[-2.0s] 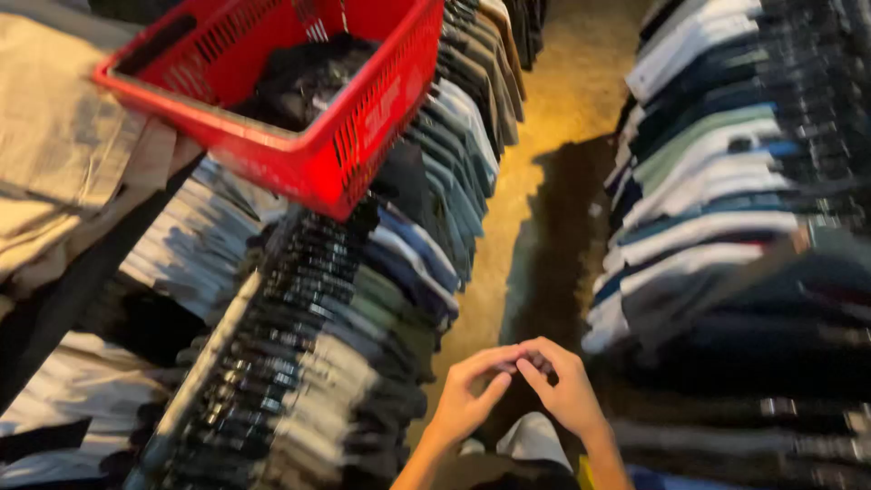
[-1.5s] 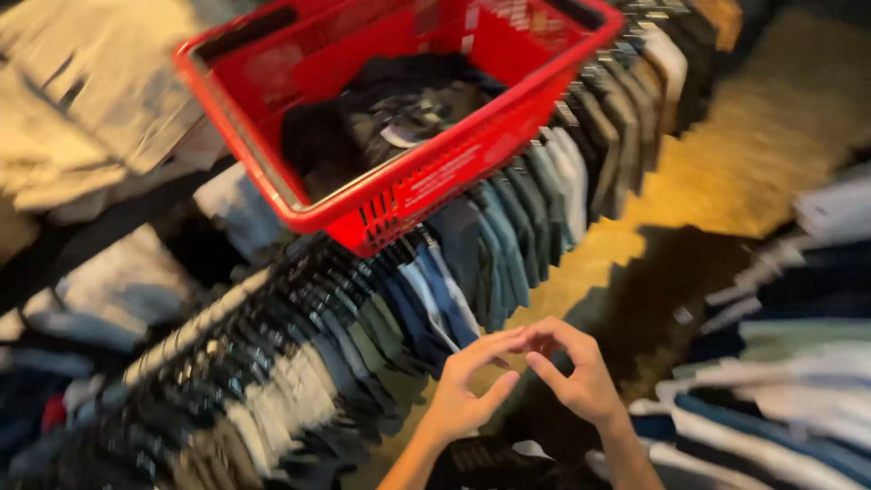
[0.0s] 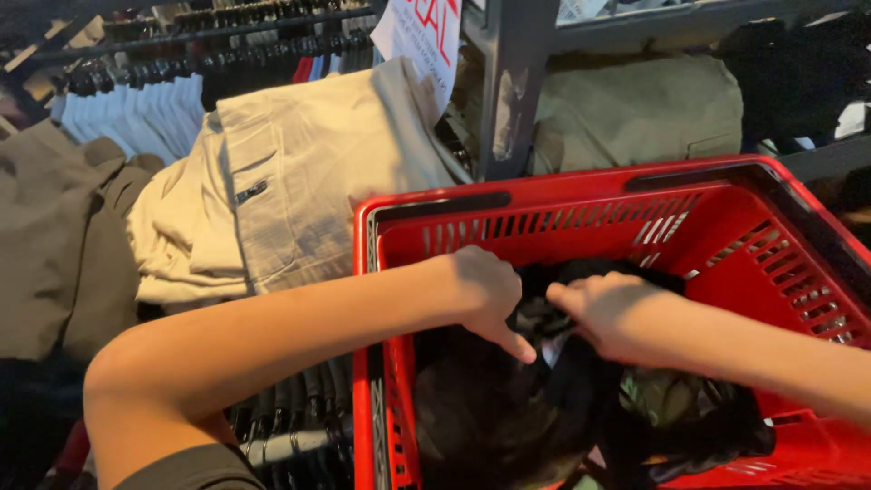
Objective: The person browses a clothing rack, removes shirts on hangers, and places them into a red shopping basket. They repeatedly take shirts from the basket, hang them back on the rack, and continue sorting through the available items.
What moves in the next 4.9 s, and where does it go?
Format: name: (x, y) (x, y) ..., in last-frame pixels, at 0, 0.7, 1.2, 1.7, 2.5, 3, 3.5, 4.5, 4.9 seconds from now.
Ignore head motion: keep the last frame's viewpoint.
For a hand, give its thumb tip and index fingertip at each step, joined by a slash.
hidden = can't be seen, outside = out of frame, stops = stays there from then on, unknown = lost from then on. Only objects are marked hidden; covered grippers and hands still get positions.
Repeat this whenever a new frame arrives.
black T-shirt with green and white print: (558, 381) outside outside outside outside outside outside outside outside
left hand: (525, 365)/(483, 312) outside outside outside outside outside outside outside outside
right hand: (587, 339)/(553, 299) outside/(710, 479) outside outside outside outside outside outside outside

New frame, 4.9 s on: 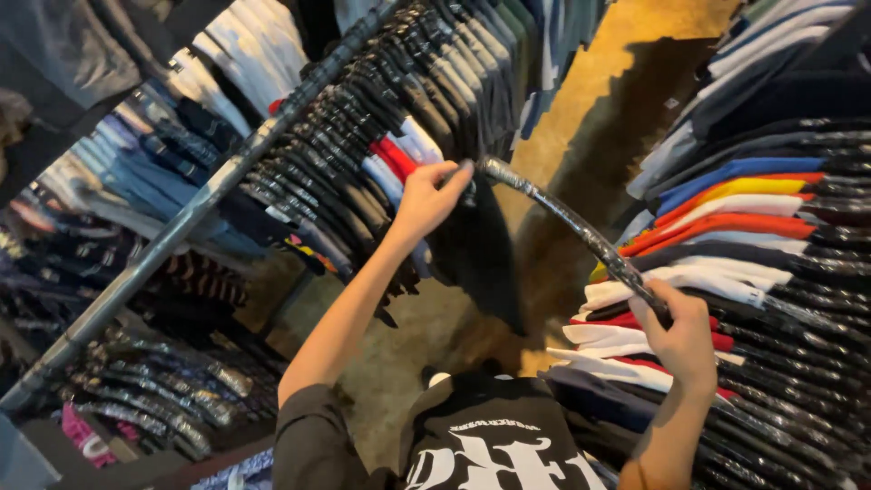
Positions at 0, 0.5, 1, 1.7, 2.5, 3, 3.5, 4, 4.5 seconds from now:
black T-shirt with green and white print: (474, 252) (450, 238) (441, 248) (442, 269) (432, 240) (434, 273) (400, 294) (395, 257) (405, 269)
black plastic-wrapped hanger: (619, 265) (615, 266) (594, 249) (591, 256) (604, 233) (508, 261) (520, 247) (529, 245) (501, 222)
left hand: (469, 168)/(465, 183) (476, 165)/(467, 165) (467, 176)/(466, 170) (476, 204)/(473, 198) (446, 159)/(449, 155) (515, 238)/(511, 236) (428, 250)/(421, 216) (348, 155)/(366, 146) (478, 235)/(459, 202)
right hand: (635, 300)/(640, 304) (632, 308)/(632, 314) (616, 285)/(620, 287) (600, 283)/(592, 269) (630, 269)/(625, 266) (497, 291)/(517, 281) (525, 277)/(519, 274) (533, 275)/(529, 273) (510, 256)/(512, 266)

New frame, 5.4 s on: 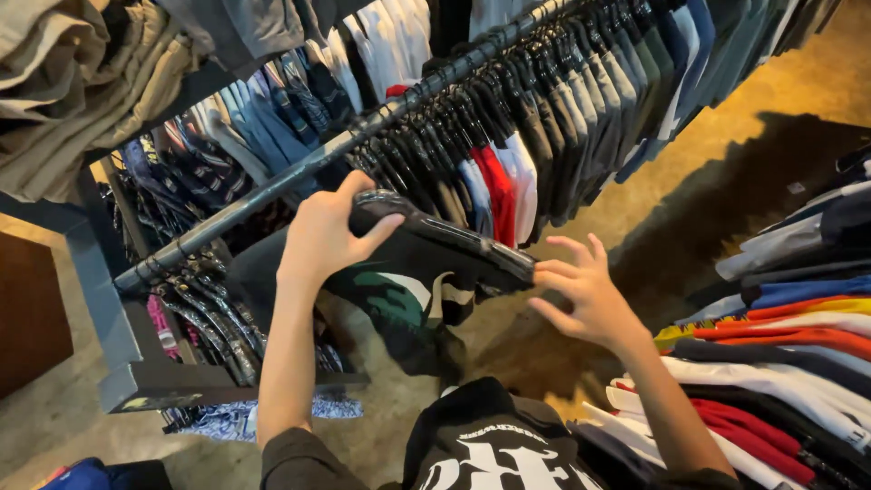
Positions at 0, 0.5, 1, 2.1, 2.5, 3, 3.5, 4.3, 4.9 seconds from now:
black T-shirt with green and white print: (401, 286) (489, 331) (528, 344) (468, 334) (481, 322) (473, 323) (421, 288) (401, 250) (389, 192)
black plastic-wrapped hanger: (395, 208) (493, 293) (536, 309) (469, 284) (494, 278) (478, 289) (390, 212) (367, 184) (376, 169)
dark printed T-shirts on hangers: (381, 205) (381, 205) (372, 209) (357, 233) (373, 198) (317, 246) (319, 246) (345, 226) (357, 191)
left hand: (398, 221)/(370, 192) (498, 309)/(485, 271) (421, 227)/(402, 221) (390, 233)/(377, 233) (408, 212)/(397, 217) (343, 264)/(327, 269) (350, 271)/(310, 249) (353, 219)/(316, 197) (396, 214)/(368, 198)
right hand: (536, 304)/(538, 288) (505, 331)/(517, 302) (548, 340)/(571, 334) (475, 311)/(496, 316) (498, 301)/(523, 303) (497, 319)/(527, 315) (400, 235)/(423, 238) (372, 213)/(387, 194) (400, 224)/(397, 213)

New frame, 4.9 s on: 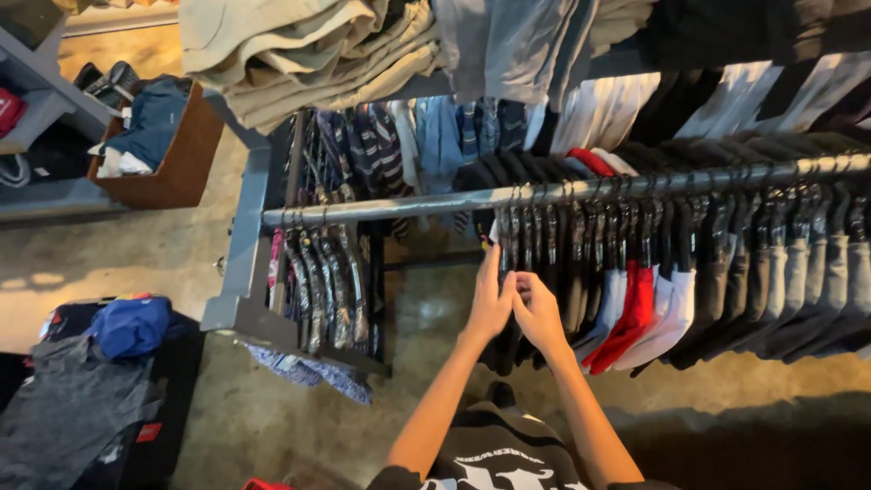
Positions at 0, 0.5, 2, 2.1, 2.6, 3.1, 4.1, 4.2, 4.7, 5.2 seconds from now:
dark printed T-shirts on hangers: (490, 238) (499, 260) stops
left hand: (511, 275)/(494, 246) (522, 343)/(528, 319) outside outside outside outside outside outside outside outside
right hand: (510, 289)/(512, 276) (518, 351)/(522, 333) outside outside outside outside unknown

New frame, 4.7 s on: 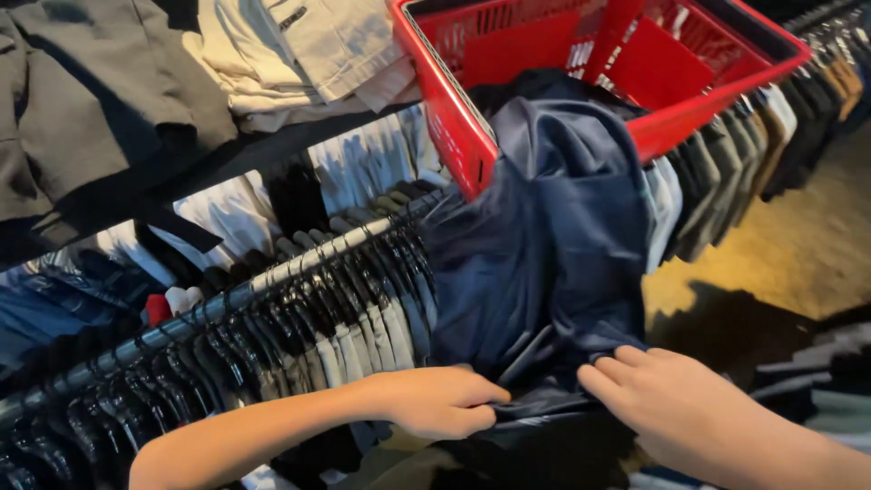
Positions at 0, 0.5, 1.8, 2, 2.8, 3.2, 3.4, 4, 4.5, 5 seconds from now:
navy T-shirt with multicolored print: (544, 259) (477, 358) outside outside outside outside outside outside outside outside
left hand: (487, 411)/(494, 420) outside outside outside outside outside outside outside outside outside
right hand: (639, 421)/(602, 386) outside outside outside outside outside outside outside outside outside

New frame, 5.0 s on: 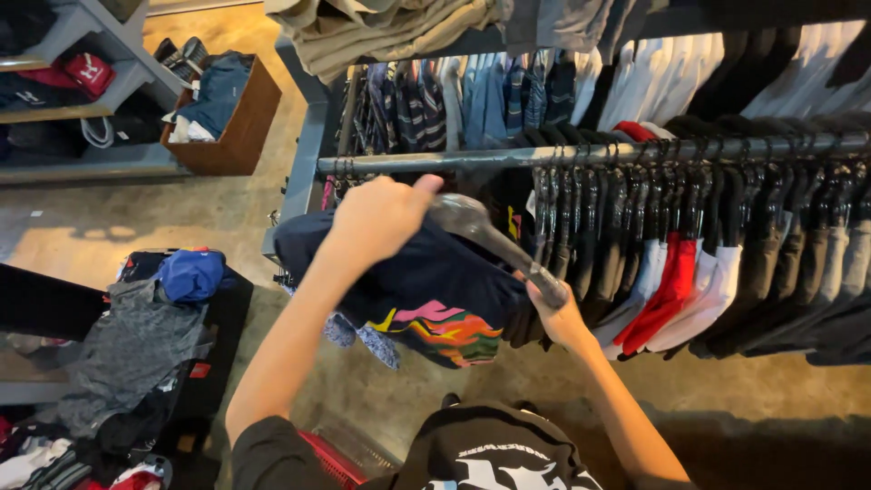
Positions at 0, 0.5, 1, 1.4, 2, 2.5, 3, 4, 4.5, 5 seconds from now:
navy T-shirt with multicolored print: (422, 293) (426, 286) (487, 325) (514, 316) (498, 304) (490, 311) (490, 303) (490, 280) (491, 262) (503, 223)
black plastic-wrapped hanger: (465, 218) (429, 209) (501, 271) (542, 248) (527, 274) (496, 262) (493, 248) (508, 193) (512, 202) (524, 185)
left hand: (436, 198)/(421, 204) (391, 182)/(374, 216) (467, 241)/(446, 253) (426, 235)/(428, 215) (454, 221)/(463, 194) (449, 255)/(436, 234) (447, 247)/(442, 228) (497, 225)/(490, 200) (516, 230)/(508, 185) (539, 256)/(537, 225)
right hand: (525, 286)/(516, 274) (574, 332)/(592, 318) (523, 303)/(534, 287) (565, 287)/(584, 285) (559, 309)/(574, 291) (572, 282)/(571, 290) (590, 280)/(588, 294) (508, 242)/(521, 243) (500, 260)/(524, 234) (536, 288)/(547, 276)

